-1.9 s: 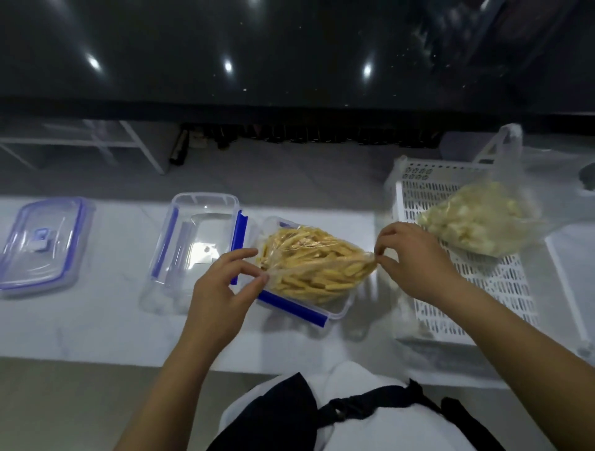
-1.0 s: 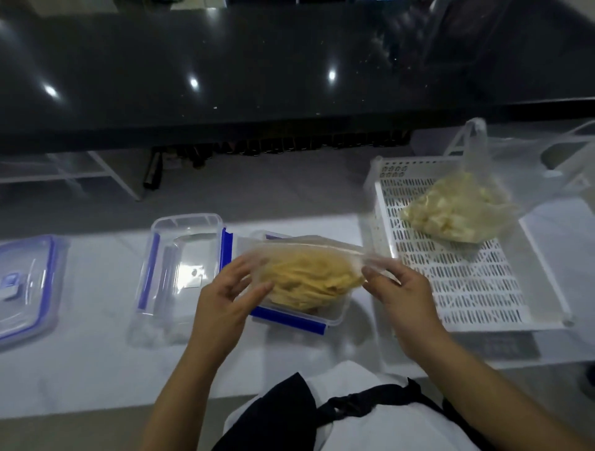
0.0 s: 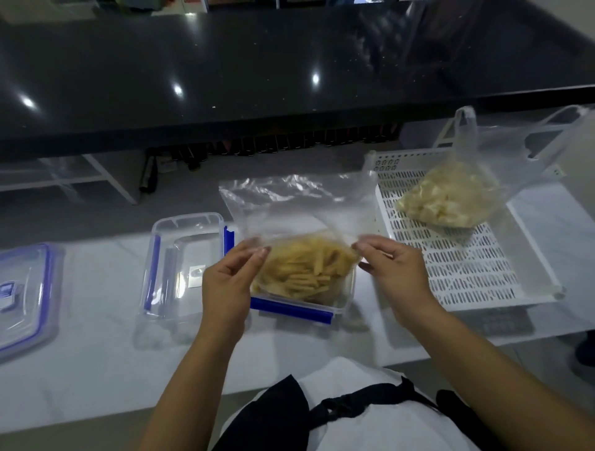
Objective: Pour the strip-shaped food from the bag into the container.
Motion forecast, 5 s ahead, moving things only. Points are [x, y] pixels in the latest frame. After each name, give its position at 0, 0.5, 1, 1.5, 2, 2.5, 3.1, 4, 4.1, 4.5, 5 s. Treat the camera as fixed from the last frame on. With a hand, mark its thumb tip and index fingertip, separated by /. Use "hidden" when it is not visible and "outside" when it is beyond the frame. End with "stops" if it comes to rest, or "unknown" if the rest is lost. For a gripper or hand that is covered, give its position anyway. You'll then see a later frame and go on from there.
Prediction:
clear flat plastic bag: [302, 228] [313, 210] [308, 188] [301, 180] [280, 179] [265, 168] [281, 162] [503, 237] [506, 240] [516, 245] [473, 269]
left hand: [266, 254]/[270, 247] [271, 263]/[264, 242] [254, 236]/[258, 229] [246, 222]/[251, 215] [230, 217]/[233, 209] [211, 205]/[211, 194] [213, 193]/[215, 185] [429, 276]/[428, 277] [439, 278]/[440, 279] [484, 253]/[483, 233] [398, 227]/[388, 202]
right hand: [355, 247]/[353, 242] [356, 253]/[352, 246] [356, 227]/[346, 225] [346, 211]/[339, 210] [330, 205]/[322, 205] [321, 191]/[310, 191] [339, 189]/[338, 188] [548, 285]/[557, 285] [547, 290]/[559, 294] [518, 242]/[541, 204] [452, 269]/[453, 243]

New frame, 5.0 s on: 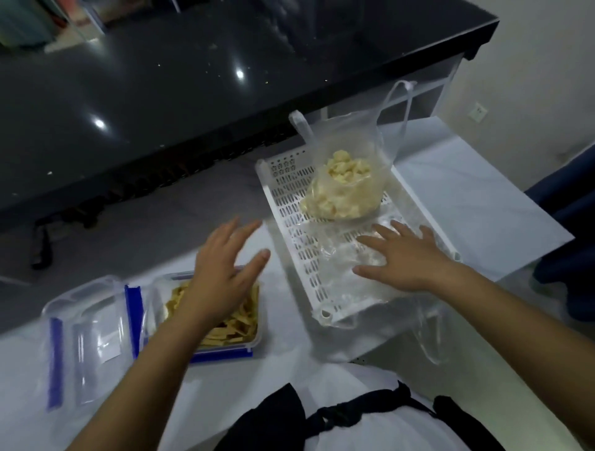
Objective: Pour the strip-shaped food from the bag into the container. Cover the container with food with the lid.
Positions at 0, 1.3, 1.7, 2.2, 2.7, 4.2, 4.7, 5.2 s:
clear flat plastic bag: [372, 260] [297, 300] stops
clear container with blue latches: [209, 316] [191, 324] [175, 336] stops
clear lid with blue rim: outside outside outside outside outside [87, 337] [129, 323] [186, 312]
left hand: [271, 250]/[265, 222] [170, 302]/[173, 276] [96, 375]/[51, 355] outside outside [89, 382]/[59, 322] [192, 364]/[134, 301] [132, 369]/[47, 364]
right hand: [352, 266]/[357, 234] [226, 349]/[228, 303] [155, 390]/[149, 343] [112, 418]/[102, 368] [144, 407]/[147, 356] [140, 285]/[143, 232] [128, 370]/[94, 243] [199, 362]/[161, 266]

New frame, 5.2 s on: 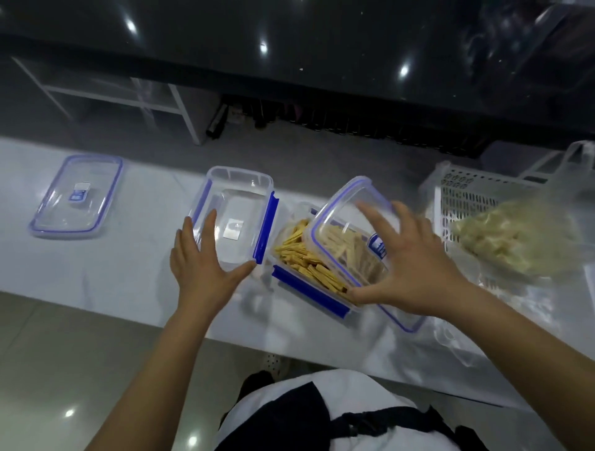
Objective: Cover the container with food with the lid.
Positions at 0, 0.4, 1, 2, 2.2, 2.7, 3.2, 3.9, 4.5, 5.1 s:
clear container with blue latches: [325, 262] [325, 262] [325, 262] [323, 258] [327, 248] [336, 224] [341, 224] [341, 224] [328, 223] [322, 230]
clear lid with blue rim: [372, 251] [339, 254] [328, 245] [417, 245] [450, 275] [491, 316] [491, 328] [486, 318] [405, 268] [372, 319]
left hand: [256, 259]/[208, 212] [229, 240]/[189, 204] [296, 286]/[279, 267] [297, 273]/[271, 247] [296, 256]/[271, 231] [308, 197]/[300, 173] [402, 333]/[396, 290] [356, 223]/[350, 183] [293, 237]/[291, 222] [295, 260]/[296, 243]
right hand: [347, 296]/[357, 199] [314, 286]/[314, 214] [296, 273]/[307, 207] [382, 268]/[417, 193] [407, 290]/[452, 221] [434, 317]/[492, 262] [438, 322]/[496, 276] [432, 318]/[488, 263] [361, 280]/[414, 214] [324, 323]/[379, 269]

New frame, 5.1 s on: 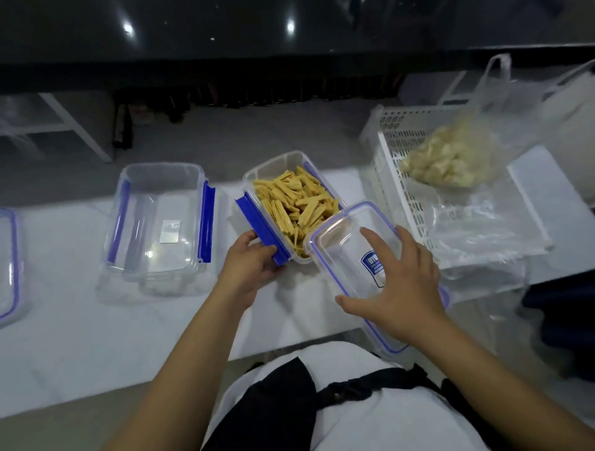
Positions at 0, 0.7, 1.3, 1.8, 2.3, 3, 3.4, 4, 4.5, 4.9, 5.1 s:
clear container with blue latches: [291, 208] [295, 220] [295, 222] [298, 231] stops
clear lid with blue rim: [377, 274] [362, 285] [360, 287] [338, 268] [322, 236] [354, 250] [369, 294] [364, 283] [351, 281] [349, 258] [316, 218]
left hand: [277, 248]/[269, 231] [276, 258]/[267, 235] [279, 260]/[271, 236] [278, 267]/[272, 242] [277, 269]/[274, 243] [281, 267]/[276, 244] [280, 267]/[270, 244] stops
right hand: [338, 297]/[364, 226] [323, 305]/[351, 240] [321, 307]/[351, 241] [298, 288]/[323, 225] [284, 257]/[307, 199] [318, 266]/[348, 204] [331, 318]/[353, 248] [326, 306]/[346, 234] [313, 301]/[339, 234] [309, 276]/[339, 209] [279, 242]/[302, 180]

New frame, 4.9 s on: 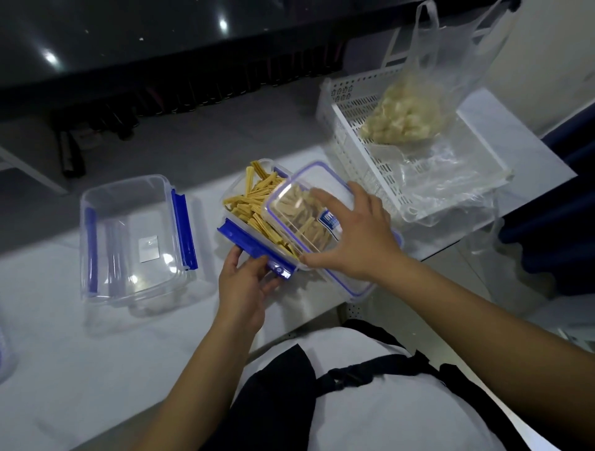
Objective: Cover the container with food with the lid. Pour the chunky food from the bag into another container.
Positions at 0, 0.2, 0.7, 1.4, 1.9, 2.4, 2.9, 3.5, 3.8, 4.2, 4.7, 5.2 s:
clear container with blue latches: [275, 217] [276, 218] [279, 220] [279, 221] [278, 218] [280, 218] [278, 226] [278, 225] [278, 225] [278, 224] [296, 215] [296, 215]
clear lid with blue rim: [332, 228] [291, 198] [287, 209] [284, 213] [284, 210] [281, 212] [276, 220] [277, 219] [278, 219] [277, 219] [295, 208] [295, 208]
left hand: [268, 253]/[254, 235] [266, 257]/[252, 236] [263, 258]/[250, 235] [259, 253]/[244, 235] [261, 241]/[236, 220] [275, 228]/[243, 199] [304, 246]/[274, 191] [313, 240]/[293, 194] [315, 240]/[295, 194] [313, 246]/[284, 188] [284, 272]/[282, 219] [311, 167]/[315, 100]
right hand: [297, 255]/[311, 184] [261, 230]/[269, 165] [257, 236]/[263, 175] [258, 241]/[267, 184] [277, 227]/[271, 193] [277, 234]/[268, 194] [311, 213]/[316, 173] [309, 220]/[313, 215] [307, 224]/[311, 202] [303, 219]/[309, 183] [315, 255]/[298, 209] [418, 142]/[432, 105]

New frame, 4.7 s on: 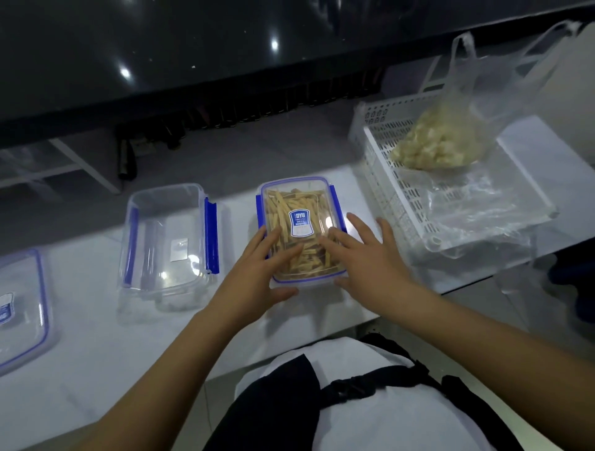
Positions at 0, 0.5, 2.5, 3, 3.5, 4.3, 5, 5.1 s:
clear container with blue latches: [169, 240] [169, 240] [169, 240] [169, 240] [169, 240] [169, 240] [174, 261] [172, 261]
handled plastic bag of food chunks: [443, 132] [443, 132] [415, 89] [325, 149] [278, 201] [253, 213] [209, 251] [211, 251]
left hand: [298, 287]/[301, 236] [332, 189]/[340, 127] outside outside [62, 167]/[66, 143] [131, 217]/[136, 214] [150, 296]/[141, 267] [135, 296]/[130, 270]
right hand: [331, 274]/[318, 227] [443, 172]/[461, 136] unknown

